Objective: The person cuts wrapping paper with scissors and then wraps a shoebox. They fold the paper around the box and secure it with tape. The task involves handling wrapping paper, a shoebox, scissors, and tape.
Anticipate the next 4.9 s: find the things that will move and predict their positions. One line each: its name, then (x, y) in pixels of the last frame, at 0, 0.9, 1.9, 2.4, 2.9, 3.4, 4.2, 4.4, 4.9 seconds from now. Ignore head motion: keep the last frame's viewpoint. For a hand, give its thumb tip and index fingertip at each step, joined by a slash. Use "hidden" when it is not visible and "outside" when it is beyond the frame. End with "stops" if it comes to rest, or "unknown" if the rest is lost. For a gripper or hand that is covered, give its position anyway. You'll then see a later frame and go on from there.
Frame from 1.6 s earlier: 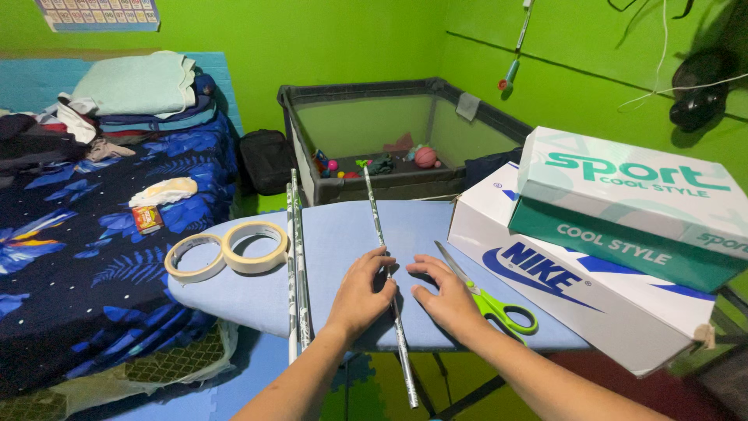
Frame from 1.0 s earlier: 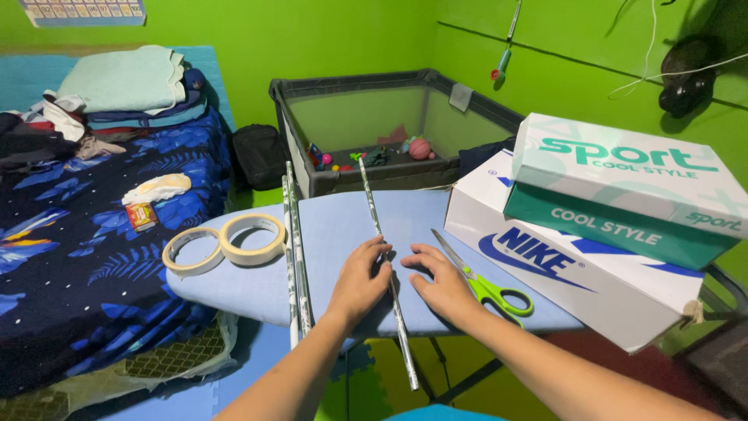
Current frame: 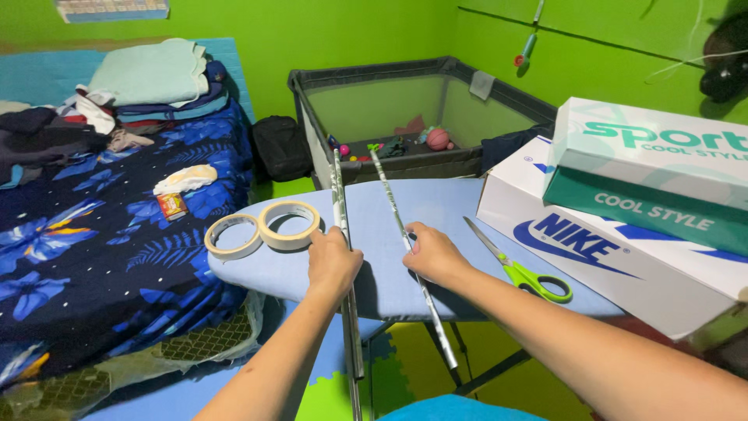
long silver patterned wrapping paper roll: (408, 243) (399, 223) (401, 231) (403, 273) (398, 274) (401, 269) (402, 247) (408, 243) (412, 235)
wide masking tape roll: (289, 223) (289, 223) (289, 223) (318, 212) (338, 221) (281, 231) stops
left hand: (353, 253)/(339, 240) (399, 212)/(407, 223) (393, 224)/(393, 216) (329, 226)/(320, 221) (360, 241)/(357, 238) (306, 246)/(306, 237) (398, 254)/(406, 252) (402, 259)/(408, 255) (408, 253)/(414, 246)
right hand: (409, 258)/(409, 230) (400, 248)/(406, 216) (402, 220)/(398, 221) (388, 251)/(395, 233) (377, 248)/(384, 222) (396, 265)/(408, 234) (408, 236)/(405, 233) (411, 239)/(412, 236) (416, 232)/(416, 230)

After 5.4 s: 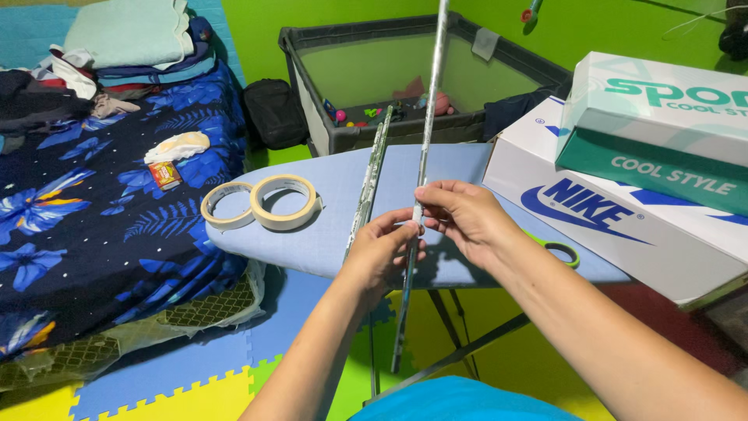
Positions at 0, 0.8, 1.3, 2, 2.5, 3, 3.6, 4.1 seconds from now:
long silver patterned wrapping paper roll: (421, 193) (426, 183) (416, 186) (400, 204) (414, 191) (424, 190) (415, 189) (415, 181)
left hand: (415, 223)/(420, 211) (432, 192)/(420, 170) (422, 197)/(415, 174) (407, 208)/(399, 188) (422, 203)/(417, 168) (426, 168)/(422, 170) (421, 168)/(418, 166) (418, 183)/(414, 176)
right hand: (424, 193)/(425, 193) (452, 153)/(447, 160) (437, 150)/(437, 158) (433, 147)/(437, 160) (426, 157)/(427, 170) (426, 161)/(428, 175) (428, 167)/(428, 174) (428, 168)/(430, 176)

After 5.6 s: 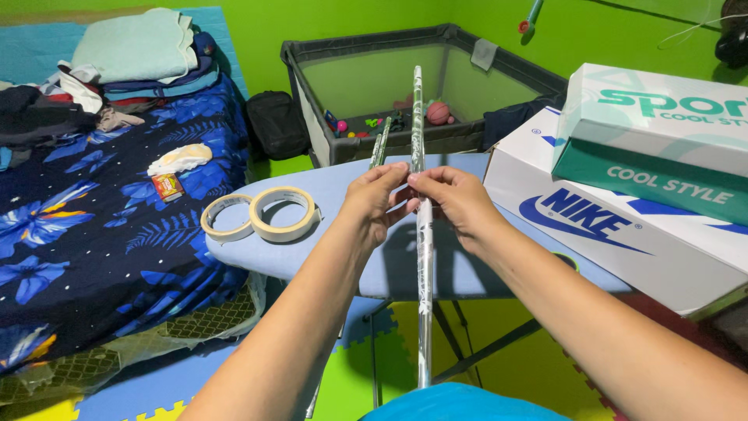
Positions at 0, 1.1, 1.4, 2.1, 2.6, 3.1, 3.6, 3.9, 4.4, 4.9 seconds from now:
long silver patterned wrapping paper roll: (422, 208) (424, 211) (401, 205) (340, 211) (331, 215) (347, 226) (320, 225) stops
long silver patterned wrapping paper roll: (376, 154) (376, 154) (376, 154) (376, 154) (376, 154) (376, 154) (376, 154) (376, 154) (357, 245) (375, 214)
shorter silver patterned wrapping paper roll: (385, 146) (385, 146) (385, 146) (385, 146) (385, 146) (385, 146) (381, 219) (385, 220) (407, 208) (424, 184)
left hand: (403, 166)/(405, 169) (316, 173)/(308, 171) (258, 171)/(255, 170) (246, 194)/(249, 194) (254, 208)/(256, 201) (304, 188)/(314, 177) (350, 221)/(347, 204) (346, 226)/(344, 207) (367, 224)/(362, 205) (428, 182)/(422, 180)
right hand: (415, 178)/(415, 182) (422, 178)/(423, 177) (400, 175)/(403, 174) (348, 185)/(352, 185) (341, 181)/(345, 178) (357, 193)/(367, 187) (375, 215)/(387, 211) (382, 218)/(392, 216) (406, 198)/(405, 199) (432, 196)/(425, 202)

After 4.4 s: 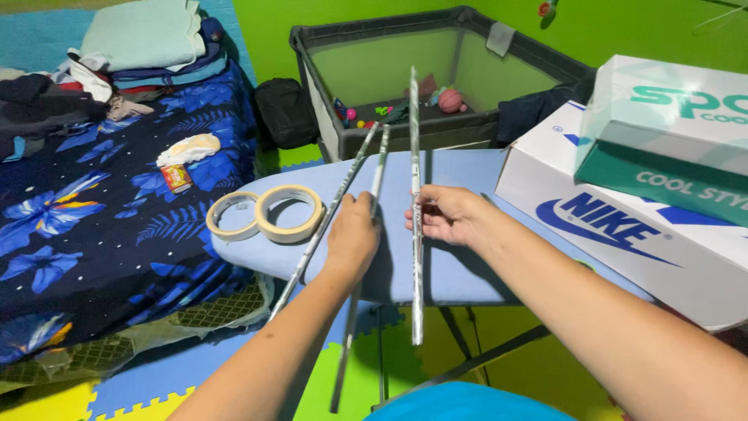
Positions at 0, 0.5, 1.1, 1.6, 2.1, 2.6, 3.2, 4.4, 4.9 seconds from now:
long silver patterned wrapping paper roll: (363, 248) (385, 258) stops
shorter silver patterned wrapping paper roll: (416, 208) (438, 186) (471, 183) (491, 170) (504, 175) (495, 173) (498, 169) (461, 167) (424, 165)
left hand: (375, 224)/(369, 204) (438, 181)/(432, 179) (459, 173)/(458, 187) (478, 144)/(477, 152) (482, 134)/(485, 140) (479, 159)/(481, 157) (485, 174)/(488, 169) (443, 164)/(449, 168) (413, 164)/(421, 149)
right hand: (416, 196)/(414, 197) (443, 196)/(435, 202) (478, 151)/(468, 156) (496, 126)/(491, 129) (506, 108)/(487, 108) (493, 128)/(484, 123) (488, 118)/(491, 114) (468, 162)/(461, 149) (549, 289)/(556, 270)

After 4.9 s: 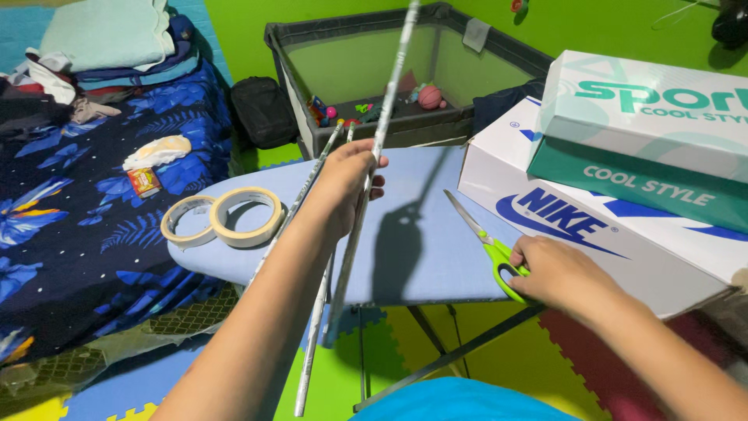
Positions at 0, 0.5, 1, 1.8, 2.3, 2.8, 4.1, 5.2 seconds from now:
shorter silver patterned wrapping paper roll: (374, 161) (381, 151) (372, 144) (330, 92) (340, 140) (351, 135) (338, 155) (389, 160)
green-handled scissors: (492, 248) (486, 223) (493, 112) (319, 50) (416, 159) (469, 208) (442, 164) (404, 125)
left hand: (373, 161)/(382, 145) (381, 151)/(376, 122) (368, 146)/(378, 141) (301, 76)/(293, 68) (347, 144)/(340, 138) (355, 138)/(350, 136) (367, 160)/(340, 142) (402, 158)/(391, 146)
right hand: (510, 283)/(518, 264) (504, 244)/(499, 257) (483, 166)/(496, 147) (333, 104)/(351, 84) (436, 195)/(451, 176) (491, 239)/(495, 224) (452, 199)/(470, 193) (421, 158)/(430, 142)

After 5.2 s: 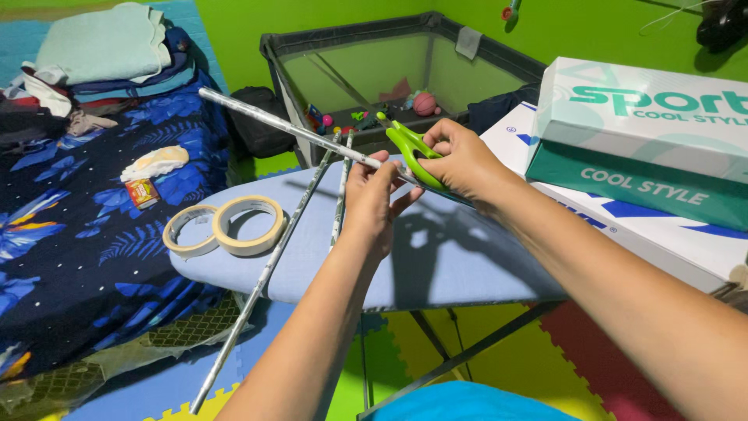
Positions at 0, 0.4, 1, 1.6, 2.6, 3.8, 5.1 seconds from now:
shorter silver patterned wrapping paper roll: (383, 167) (379, 172) (338, 142) (339, 148) (353, 144) (350, 140) (350, 146)
green-handled scissors: (396, 133) (389, 138) (453, 180) (468, 198) (457, 190) (435, 183) (444, 187)
left hand: (397, 165)/(385, 153) (388, 162)/(387, 164) (355, 144)/(345, 132) (353, 147)/(344, 133) (370, 152)/(355, 132) (357, 147)/(352, 131) (366, 156)/(365, 143)
right hand: (415, 164)/(424, 148) (411, 169)/(420, 150) (468, 209)/(487, 218) (488, 222)/(506, 232) (470, 212)/(496, 225) (449, 209)/(471, 208) (477, 208)/(488, 206)

